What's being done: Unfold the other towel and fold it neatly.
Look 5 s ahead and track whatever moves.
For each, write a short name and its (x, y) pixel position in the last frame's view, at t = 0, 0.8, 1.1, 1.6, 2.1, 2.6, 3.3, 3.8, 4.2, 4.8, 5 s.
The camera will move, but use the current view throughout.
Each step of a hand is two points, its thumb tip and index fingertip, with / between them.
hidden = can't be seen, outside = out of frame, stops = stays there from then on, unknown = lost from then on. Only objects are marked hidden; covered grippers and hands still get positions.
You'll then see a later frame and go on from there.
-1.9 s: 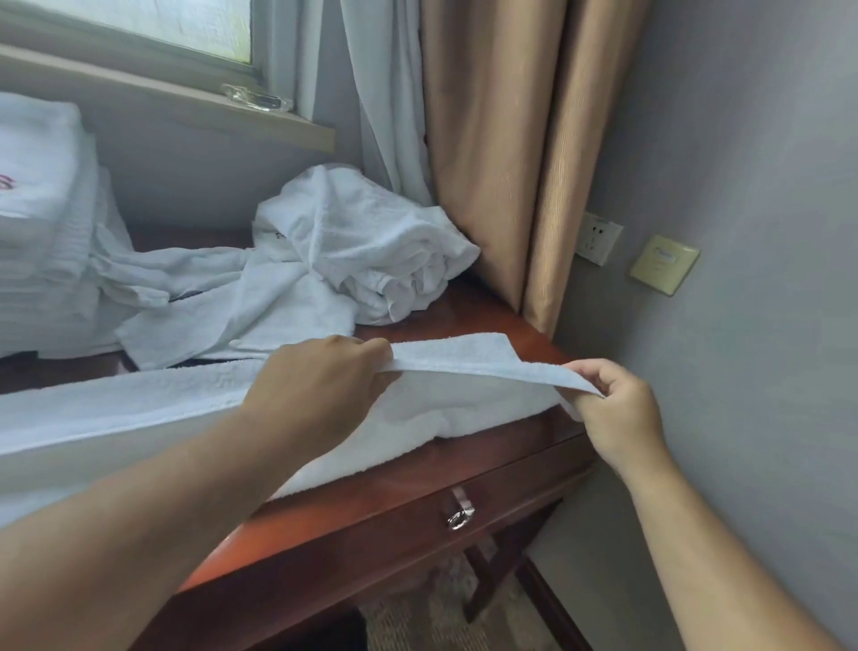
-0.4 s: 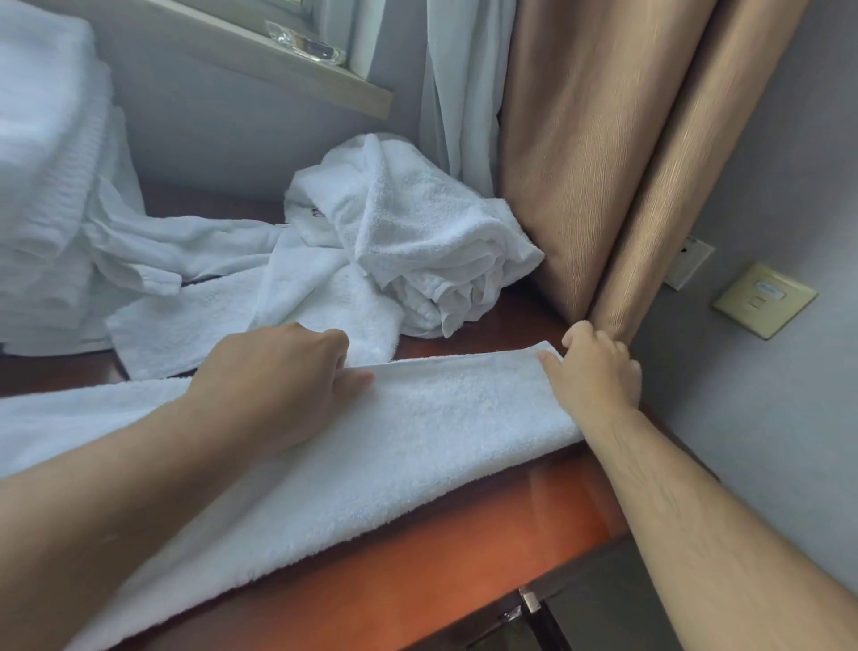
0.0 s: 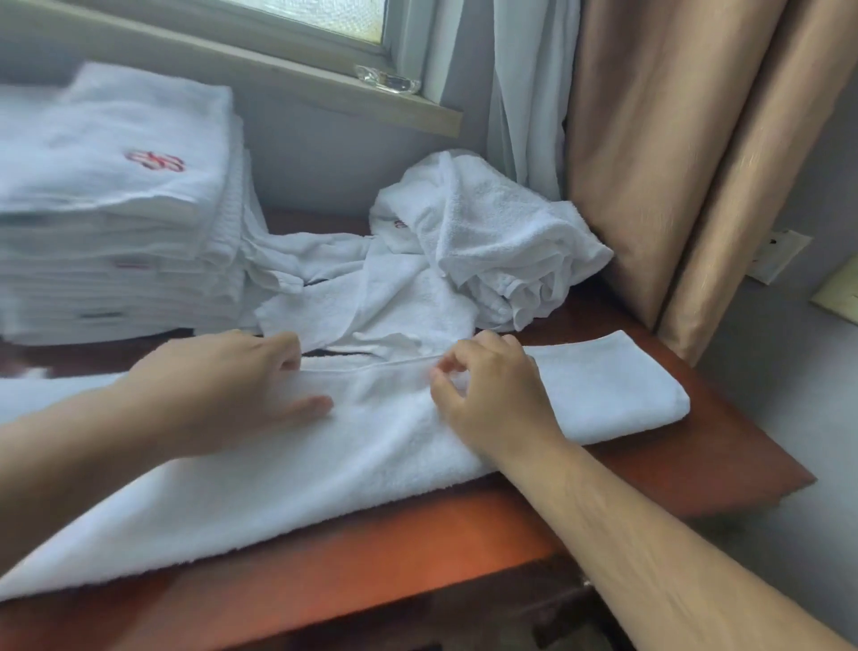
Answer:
white towel with red logo: (342, 450) (370, 440) (322, 444) (324, 435) (320, 439) (243, 454) (346, 437) (349, 425) (484, 390) (499, 406) (503, 410)
left hand: (334, 400)/(291, 370) outside outside outside outside outside outside/(81, 348) (166, 348)/(202, 290) (443, 377)/(437, 314) (491, 435)/(481, 355) (495, 444)/(478, 357)
right hand: (436, 370)/(442, 372) (163, 432)/(170, 425) (44, 457)/(79, 407) (53, 451)/(76, 393) (56, 451)/(77, 393) outside (129, 361)/(89, 394) (359, 309)/(342, 324) (588, 284)/(571, 298) (617, 354)/(619, 370) (616, 334)/(612, 333)

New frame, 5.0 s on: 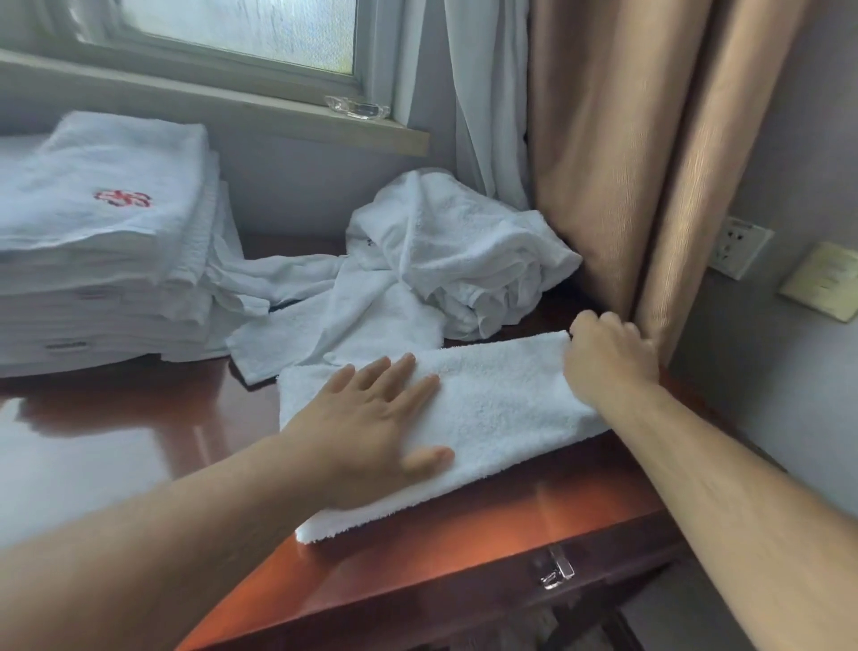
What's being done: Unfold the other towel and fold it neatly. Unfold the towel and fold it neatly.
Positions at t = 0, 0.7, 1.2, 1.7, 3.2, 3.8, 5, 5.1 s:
white towel with red logo: (469, 416) (423, 441) (369, 496) (271, 613) outside outside outside outside
left hand: (450, 449)/(439, 365) (308, 457)/(347, 406) (189, 631)/(261, 493) outside/(134, 575) outside outside outside outside
right hand: (581, 336)/(579, 336) (470, 367)/(476, 355) (308, 623)/(311, 496) outside/(221, 549) outside outside/(12, 148) outside outside

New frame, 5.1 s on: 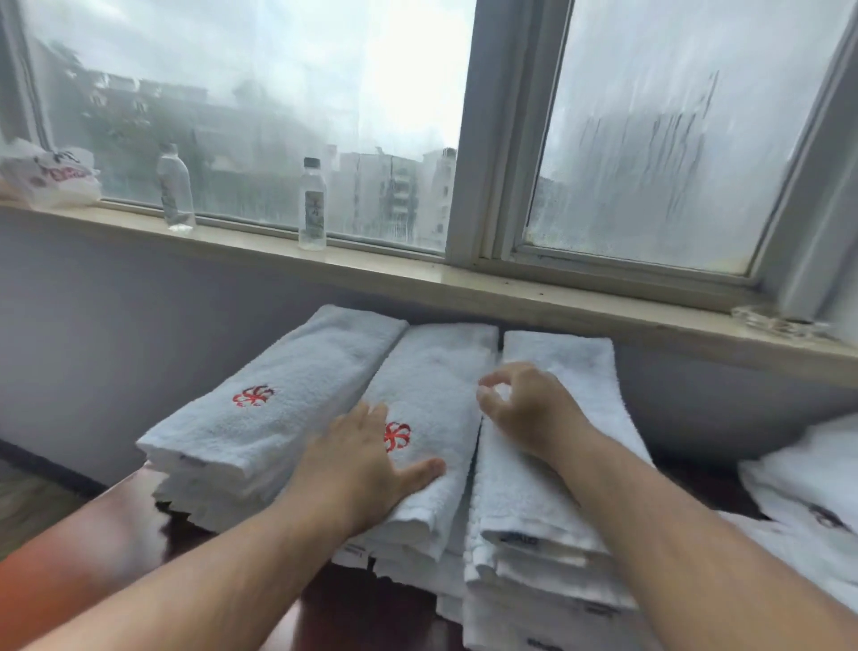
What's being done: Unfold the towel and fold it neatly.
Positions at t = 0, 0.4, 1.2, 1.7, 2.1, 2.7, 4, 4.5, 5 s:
white towel with red logo: (429, 403) (399, 368) stops
white towel with red logo: (818, 470) (818, 470) (818, 470) outside outside outside outside outside outside
left hand: (443, 454)/(387, 397) (566, 564)/(552, 505) outside/(837, 650) outside outside outside outside/(805, 542) (838, 572)/(849, 650) outside
right hand: (480, 386)/(478, 385) (702, 603)/(682, 572) outside outside outside outside outside outside outside

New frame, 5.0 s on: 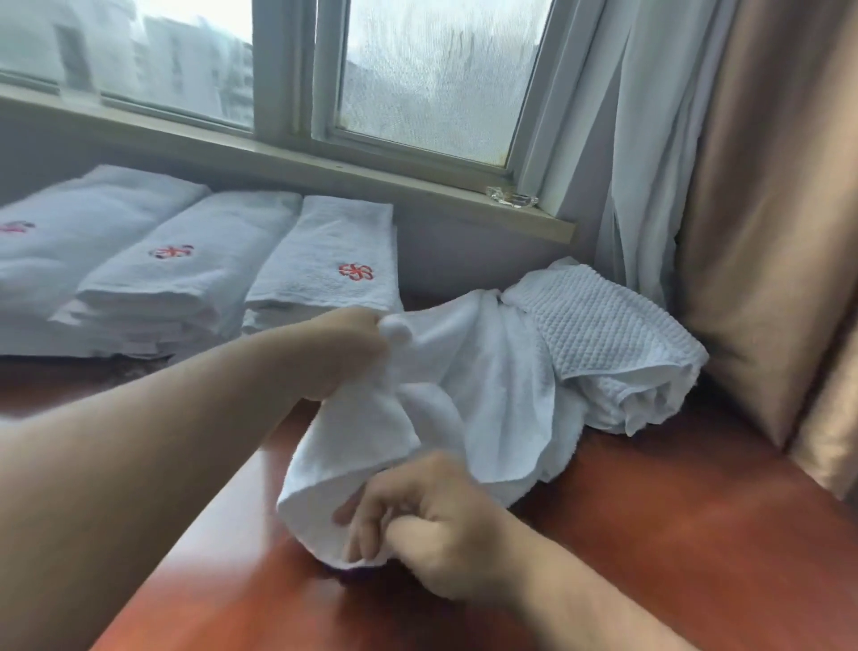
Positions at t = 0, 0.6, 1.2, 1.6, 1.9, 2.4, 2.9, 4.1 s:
white towel with red logo: (422, 396) (326, 505) (333, 536) (313, 534) (315, 562) (346, 559) (354, 575) (430, 536)
left hand: (398, 353)/(405, 359) (358, 423)/(366, 435) (380, 463)/(373, 425) (411, 464)/(389, 400) (404, 500)/(431, 442) (456, 514)/(446, 439) (451, 499)/(456, 459) (491, 487)/(500, 423)
right hand: (395, 526)/(358, 554) (361, 558)/(398, 577) (487, 410)/(487, 373) (482, 437)/(477, 425) (515, 453)/(516, 443) (584, 494)/(621, 504) (601, 495)/(613, 525) (583, 444)/(609, 429)

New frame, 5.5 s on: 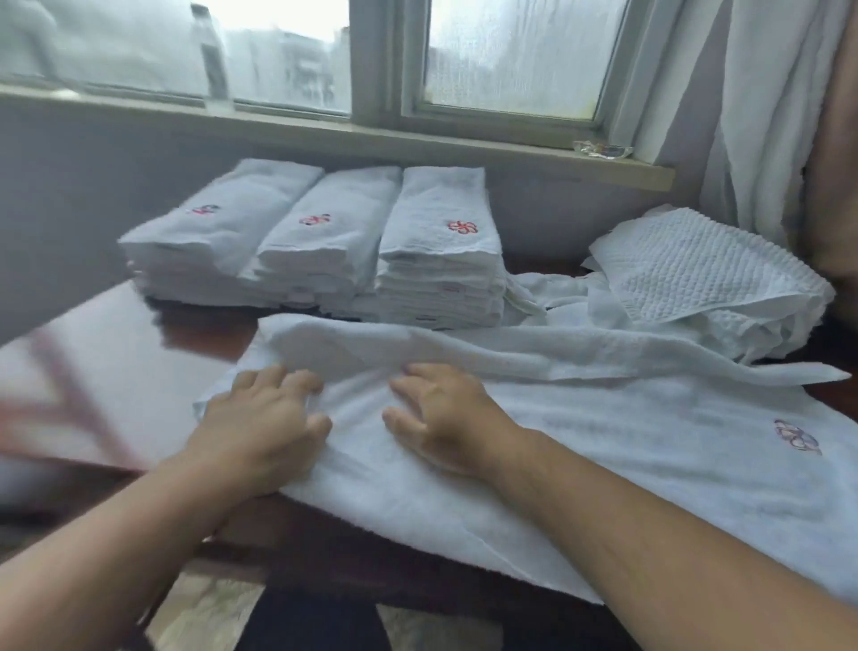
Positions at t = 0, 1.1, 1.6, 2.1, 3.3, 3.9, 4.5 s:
white towel with red logo: (536, 443) (544, 464) (575, 459) (576, 458) (597, 476) (598, 487) (592, 494)
left hand: (317, 408)/(324, 377) (632, 386)/(626, 356) (607, 369)/(610, 369) (590, 349)/(596, 357) (658, 397)/(657, 404) (658, 417)/(691, 420) (668, 424)/(715, 422)
right hand: (389, 406)/(392, 378) (769, 429)/(779, 460) (808, 360)/(804, 396) (812, 368)/(803, 391) outside outside outside

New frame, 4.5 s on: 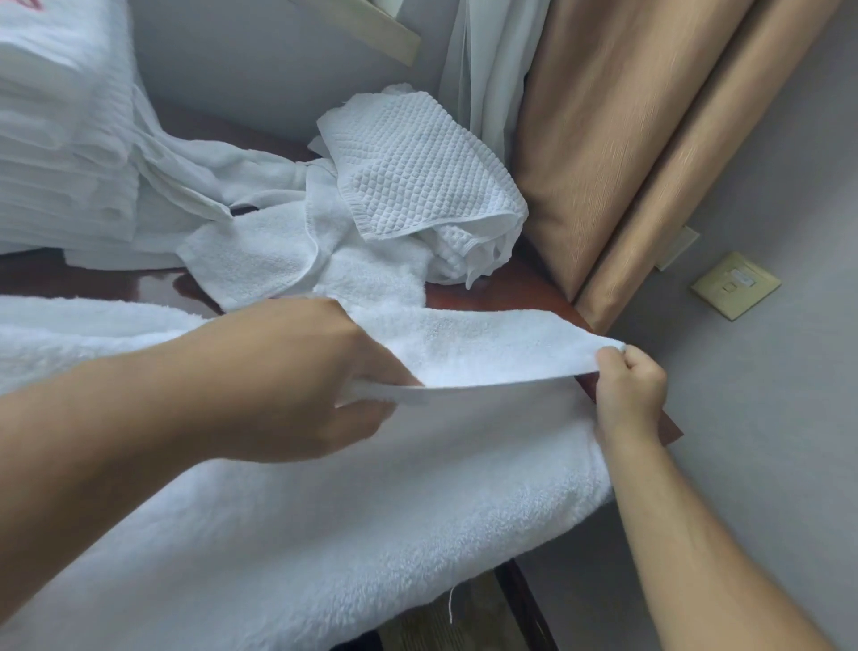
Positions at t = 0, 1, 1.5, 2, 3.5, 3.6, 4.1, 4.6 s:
white towel with red logo: (308, 477) (277, 495) (175, 489) (122, 525) (44, 563) (44, 563) (114, 525) (189, 485)
left hand: (395, 402)/(448, 387) (377, 438)/(418, 416) (15, 420)/(38, 281) outside unknown
right hand: (601, 359)/(607, 381) (466, 330)/(497, 316) (392, 296)/(391, 313) outside/(6, 342) outside outside (89, 407)/(130, 297) (146, 384)/(155, 324)

